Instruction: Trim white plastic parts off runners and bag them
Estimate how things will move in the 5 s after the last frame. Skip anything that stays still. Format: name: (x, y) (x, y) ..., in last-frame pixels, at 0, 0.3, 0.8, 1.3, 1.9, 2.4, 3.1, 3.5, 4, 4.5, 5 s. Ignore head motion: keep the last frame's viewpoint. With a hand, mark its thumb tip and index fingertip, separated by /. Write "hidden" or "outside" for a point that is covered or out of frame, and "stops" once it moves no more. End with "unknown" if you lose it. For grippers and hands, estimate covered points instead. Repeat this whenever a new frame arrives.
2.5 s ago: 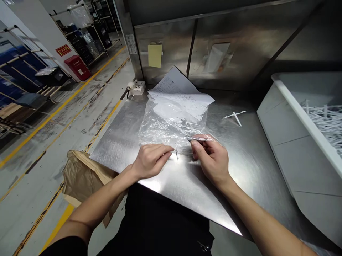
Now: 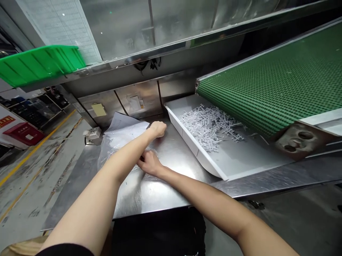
small black cutter: (142, 159) (141, 158) (145, 158) (138, 157) (137, 157) (137, 157) (137, 156) (136, 156) (137, 157) (133, 160) (130, 169)
white plastic runner with parts: hidden hidden (144, 129) hidden hidden hidden (133, 163) (135, 162) (131, 162) (132, 164) (133, 167)
left hand: (164, 134)/(162, 130) (163, 132)/(160, 128) (140, 140)/(142, 141) (128, 183)/(128, 182) (127, 181)/(131, 182) (126, 163)/(129, 164) (128, 166)/(130, 163) (133, 166)/(131, 155) (129, 165)/(129, 153) (133, 166)/(132, 160) (131, 165)/(132, 163)

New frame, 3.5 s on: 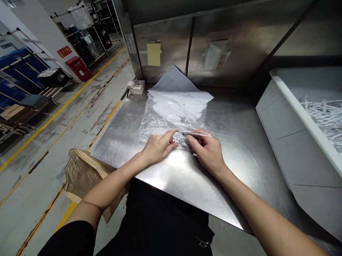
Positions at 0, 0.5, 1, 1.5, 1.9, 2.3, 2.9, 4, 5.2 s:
small black cutter: (186, 134) (186, 136) (181, 139) (176, 147) (180, 142) (187, 136) (182, 141) (181, 140) (184, 138)
white plastic runner with parts: (180, 139) (177, 138) (176, 141) (175, 144) (177, 145) (182, 146) stops
left hand: (176, 143)/(177, 129) (174, 141)/(177, 127) (178, 144)/(177, 136) (174, 141)/(176, 140) (172, 141)/(174, 140) (179, 145)/(178, 147) stops
right hand: (186, 136)/(184, 136) (186, 137)/(184, 137) (184, 140)/(180, 140) (178, 148)/(175, 146) (183, 142)/(181, 141) (189, 136)/(187, 136) (185, 141)/(183, 139) (183, 141)/(179, 140) (186, 137)/(183, 140)

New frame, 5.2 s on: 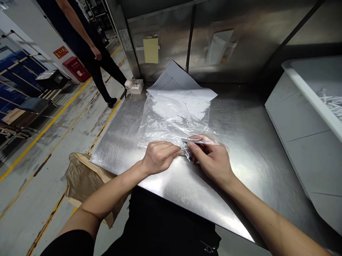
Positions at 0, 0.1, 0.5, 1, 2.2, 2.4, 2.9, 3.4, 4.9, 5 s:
small black cutter: (186, 142) (187, 142) (190, 141) (190, 141) (185, 142) (187, 142) (183, 145) (182, 147) (193, 139) (192, 140)
white plastic runner with parts: (185, 151) (186, 151) (184, 148) (177, 145) (178, 144) (178, 144) (175, 145) (175, 145) (180, 142) (178, 143)
left hand: (181, 151)/(180, 152) (180, 151)/(180, 152) (179, 148)/(181, 147) (171, 144)/(174, 147) (169, 142)/(171, 147) (169, 141)/(171, 147) (169, 141)/(170, 147) (169, 142)/(170, 148) (175, 143)/(177, 142) (174, 140)/(174, 143)
right hand: (188, 141)/(185, 144) (189, 141)/(185, 146) (190, 140)/(187, 141) (190, 140)/(188, 139) (187, 142)/(183, 144) (189, 141)/(185, 144) (185, 147)/(182, 147) (184, 146)/(180, 145) (190, 140)/(190, 139) (191, 140)/(190, 138)

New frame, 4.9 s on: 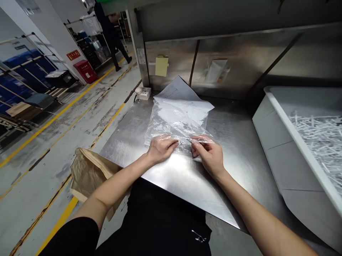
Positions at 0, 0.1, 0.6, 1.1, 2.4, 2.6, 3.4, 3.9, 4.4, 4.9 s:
small black cutter: (193, 141) (192, 142) (195, 137) (199, 137) (192, 142) (190, 143) (191, 143) (186, 146) stops
white plastic runner with parts: (182, 144) (180, 145) (174, 134) (172, 135) (183, 147) (183, 148) (182, 146) (180, 146) stops
left hand: (178, 144)/(179, 144) (176, 142)/(176, 144) (175, 139)/(172, 136) (173, 139)/(170, 136) (180, 149)/(181, 150) (180, 149)/(181, 151) (179, 144)/(178, 148) (177, 142)/(175, 147) (177, 141)/(174, 148) (175, 142)/(176, 142)
right hand: (191, 141)/(190, 141) (191, 142)/(190, 141) (192, 135)/(191, 138) (192, 133)/(194, 136) (191, 142)/(190, 142) (191, 143)/(189, 143) (193, 144)/(191, 143) (188, 147)/(186, 147) (187, 145)/(184, 146) (186, 143)/(185, 145)

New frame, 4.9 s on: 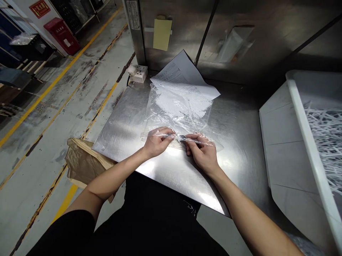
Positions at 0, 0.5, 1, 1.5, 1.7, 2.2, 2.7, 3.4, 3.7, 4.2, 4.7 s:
white plastic runner with parts: (177, 138) (178, 139) (177, 140) (177, 140) (178, 139) (181, 141) (182, 145) stops
left hand: (173, 135)/(175, 135) (175, 136)/(175, 137) (176, 136)/(172, 141) (174, 136)/(175, 136) (174, 136)/(175, 135) (180, 140)/(174, 144) (181, 145)/(179, 144) (182, 147)/(182, 147) (181, 146)/(182, 144) stops

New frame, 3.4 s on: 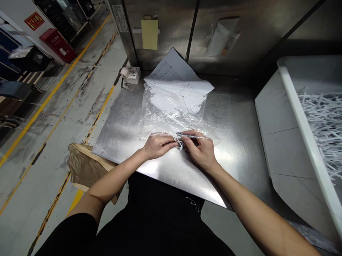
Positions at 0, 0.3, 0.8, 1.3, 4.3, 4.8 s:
left hand: (179, 144)/(179, 144) (178, 143)/(179, 141) (177, 142)/(179, 141) (177, 142)/(178, 142) (333, 136)/(335, 128) outside
right hand: (183, 136)/(180, 135) (184, 135)/(182, 134) (182, 139)/(180, 137) (181, 139)/(177, 137) (176, 128)/(179, 135) (178, 128)/(182, 137)

